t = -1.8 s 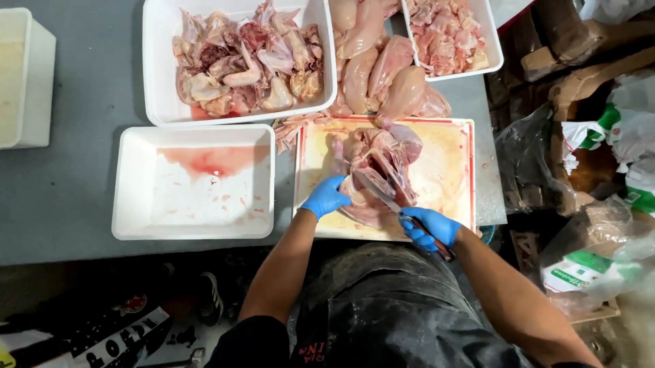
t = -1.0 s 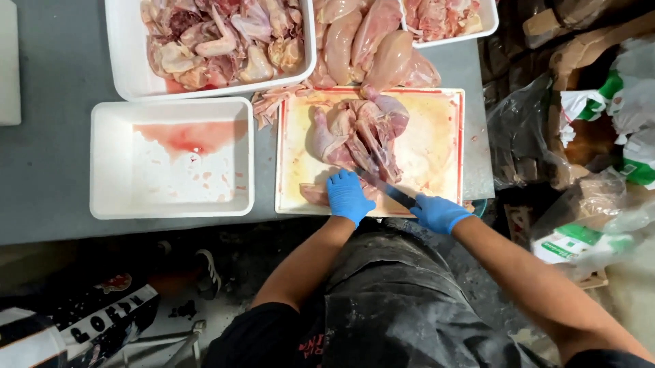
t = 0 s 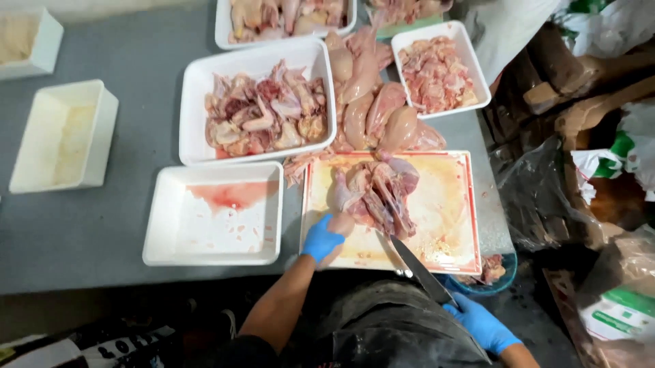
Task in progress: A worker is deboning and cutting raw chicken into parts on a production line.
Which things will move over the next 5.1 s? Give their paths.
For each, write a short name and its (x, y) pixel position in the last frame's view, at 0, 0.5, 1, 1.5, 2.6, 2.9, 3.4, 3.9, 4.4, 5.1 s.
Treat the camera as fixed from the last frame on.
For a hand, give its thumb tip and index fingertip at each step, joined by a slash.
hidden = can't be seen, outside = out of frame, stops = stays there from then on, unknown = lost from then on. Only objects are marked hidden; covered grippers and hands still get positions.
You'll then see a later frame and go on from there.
large kitchen knife: (425, 276) (449, 278) (459, 262) (467, 251) (408, 268) (403, 231) (410, 260) (381, 255) (388, 276) (384, 260)
chicken carcass with legs: (377, 192) (377, 192) (385, 199) (420, 203) (412, 208) (419, 202) (416, 205) (414, 206) (409, 208) (412, 212)
chicken breast fillet: (336, 233) (349, 109) (357, 86) stops
left hand: (342, 236)/(335, 217) (386, 147)/(370, 136) (384, 234)/(393, 236) (387, 218)/(387, 207) (362, 232)/(362, 228) (383, 232)/(381, 235) (368, 247)/(366, 241) (362, 247)/(361, 245) (356, 248)/(353, 246) (368, 252)/(361, 252)
right hand: (443, 306)/(438, 295) (458, 307)/(459, 298) (465, 295)/(466, 286) (473, 288)/(480, 290) (420, 285)/(429, 283) (417, 257)/(430, 259) (424, 279)/(434, 281) (393, 270)/(401, 283) (398, 288)/(414, 306) (397, 277)/(407, 285)

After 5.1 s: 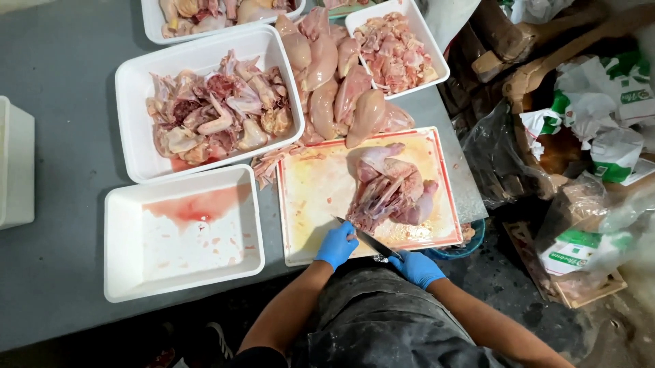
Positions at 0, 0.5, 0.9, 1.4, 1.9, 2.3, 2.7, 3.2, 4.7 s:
large kitchen knife: (372, 242) (378, 244) (388, 248) (400, 236) (390, 225) (385, 226) (378, 228) (380, 216) (349, 234)
chicken carcass with legs: (391, 189) (390, 187) (390, 187) (389, 184) (392, 183) (394, 183) (386, 185) (396, 177) (396, 177)
small strip of chicken meat: (351, 236) (350, 219) (415, 46) hidden hidden hidden hidden hidden hidden
small chicken bone scrap: hidden hidden hidden hidden hidden hidden hidden (341, 214) (325, 212)
left hand: (355, 237)/(348, 238) (355, 221)/(358, 214) (411, 61)/(418, 31) (360, 236)/(358, 229) (354, 235)/(349, 240) (363, 224)/(362, 236) (358, 227)/(358, 240) (346, 227)/(344, 230) (319, 211)/(315, 215)
right hand: (388, 257)/(398, 262) (393, 258)/(399, 263) (406, 264)/(408, 257) (423, 254)/(424, 254) (410, 243)/(418, 243) (403, 245)/(413, 245) (396, 249)/(407, 251) (386, 243)/(400, 244) (361, 263)/(369, 263)

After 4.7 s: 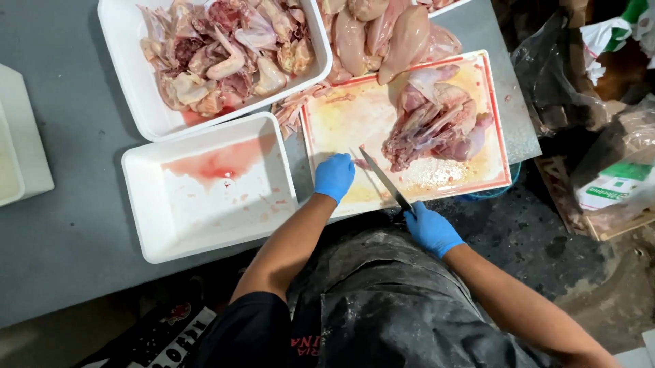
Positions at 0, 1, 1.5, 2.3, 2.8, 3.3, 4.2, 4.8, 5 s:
large kitchen knife: (389, 185) (424, 171) outside (604, 143) (558, 169) (574, 194) (568, 188) (599, 197) (590, 192)
small chicken bone scrap: (358, 163) (355, 175) (576, 202) hidden hidden hidden hidden hidden hidden
small chicken meat trimming: hidden (384, 172) (384, 172) (384, 170) (379, 157) (391, 63) outside outside hidden
left hand: (351, 161)/(346, 166) (352, 168)/(350, 167) (579, 192)/(580, 189) (391, 172)/(371, 167) (379, 173)/(382, 171) (386, 79)/(387, 85) outside outside (387, 104)/(393, 98)
right hand: (404, 215)/(411, 214) (435, 201)/(433, 206) (639, 202)/(624, 213) (605, 177)/(609, 192) (566, 202)/(555, 212) (564, 225)/(546, 232) (569, 220)/(554, 229) (589, 232)/(583, 248) (581, 224)/(574, 241)

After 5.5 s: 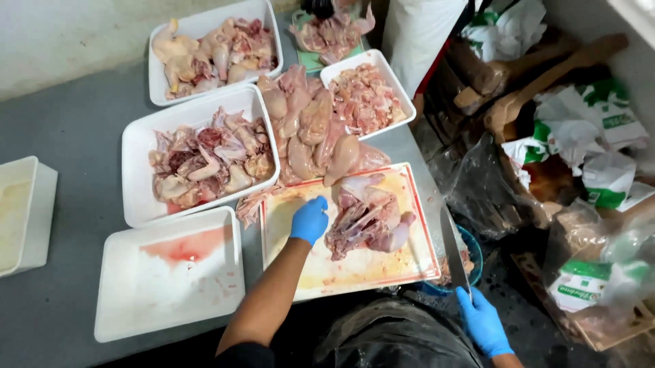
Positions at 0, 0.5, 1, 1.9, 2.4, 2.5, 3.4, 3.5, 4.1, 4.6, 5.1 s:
large kitchen knife: (454, 258) (466, 280) (455, 262) (404, 258) (388, 249) (394, 255) (390, 240) (387, 243) (393, 233) (429, 214) (374, 258)
chicken carcass with legs: (368, 217) (368, 217) (373, 213) (370, 216) (371, 217) (370, 218) (354, 233) (350, 235) (376, 229) (370, 213) (360, 219)
small chicken meat bit: (321, 211) (358, 105) hidden hidden hidden hidden hidden hidden hidden hidden hidden
left hand: (319, 214)/(324, 210) (355, 116)/(357, 112) (351, 217)/(343, 209) (346, 235)/(342, 232) (347, 235)/(347, 237) (345, 233)/(344, 237) (324, 253)/(320, 253) (319, 255)/(314, 259) (357, 255)/(351, 243) (345, 233)/(342, 222) (342, 254)/(336, 251)
right hand: (460, 290)/(457, 295) (463, 313)/(461, 319) (459, 298)/(466, 304) (421, 281)/(431, 276) (396, 263)/(405, 263) (408, 270)/(418, 270) (406, 269)/(416, 270) (400, 270)/(410, 270) (401, 261)/(413, 260) (424, 257)/(432, 256) (390, 278)/(395, 269)

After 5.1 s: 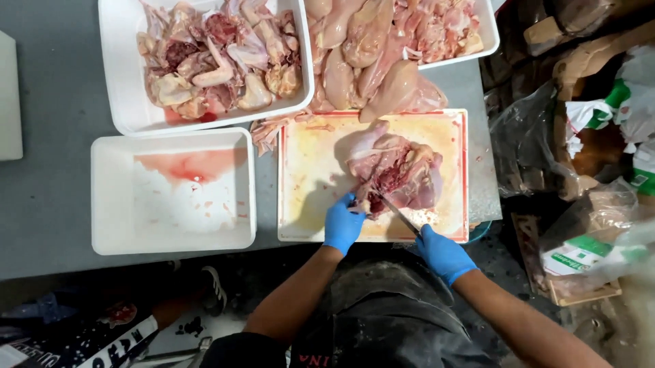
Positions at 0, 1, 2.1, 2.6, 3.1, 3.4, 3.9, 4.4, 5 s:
large kitchen knife: (401, 217) (412, 203) (377, 186) (393, 228) (428, 269) (436, 255) (430, 243) (410, 241) (395, 234)
chicken carcass with legs: (395, 172) (414, 153) stops
chicken rib and neck piece: hidden (342, 197) (363, 198) (385, 199) (375, 203) (367, 193) (365, 197) (364, 200) (367, 212)
left hand: (366, 207)/(360, 201) (311, 208)/(317, 180) (372, 196)/(369, 193) (373, 196)/(369, 191) (427, 72)/(432, 41) (364, 204)/(375, 181) (362, 198)/(369, 182) (366, 194)/(365, 188) (374, 197)/(371, 192)
right hand: (416, 242)/(422, 232) (427, 232)/(433, 233) (389, 214)/(387, 230) (402, 243)/(409, 259) (441, 289)/(452, 306) (445, 281)/(449, 297) (440, 271)/(441, 283) (419, 270)/(421, 283) (399, 245)/(402, 262)

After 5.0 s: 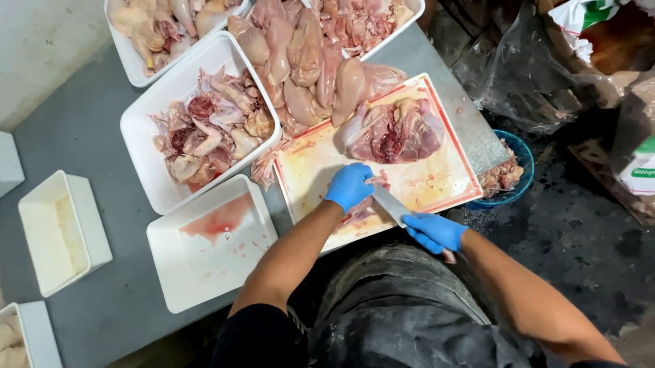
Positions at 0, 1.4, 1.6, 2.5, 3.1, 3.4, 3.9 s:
large kitchen knife: (397, 210) (439, 226) (440, 224) (334, 195) (329, 188) (336, 190) (333, 181)
chicken rib and neck piece: (363, 199) (361, 188) (350, 206) (338, 187) (334, 181) (331, 182) (330, 174)
left hand: (370, 184)/(366, 181) (369, 188)/(359, 175) (363, 188)/(352, 182) (341, 200)/(337, 200) (347, 208)/(336, 199) (344, 203)/(336, 199) (348, 202)/(338, 192)
right hand: (404, 218)/(414, 233) (453, 246)/(463, 259) (456, 249)/(456, 256) (358, 220)/(368, 217) (360, 208)/(365, 207) (371, 205)/(371, 198) (358, 195)/(365, 185)

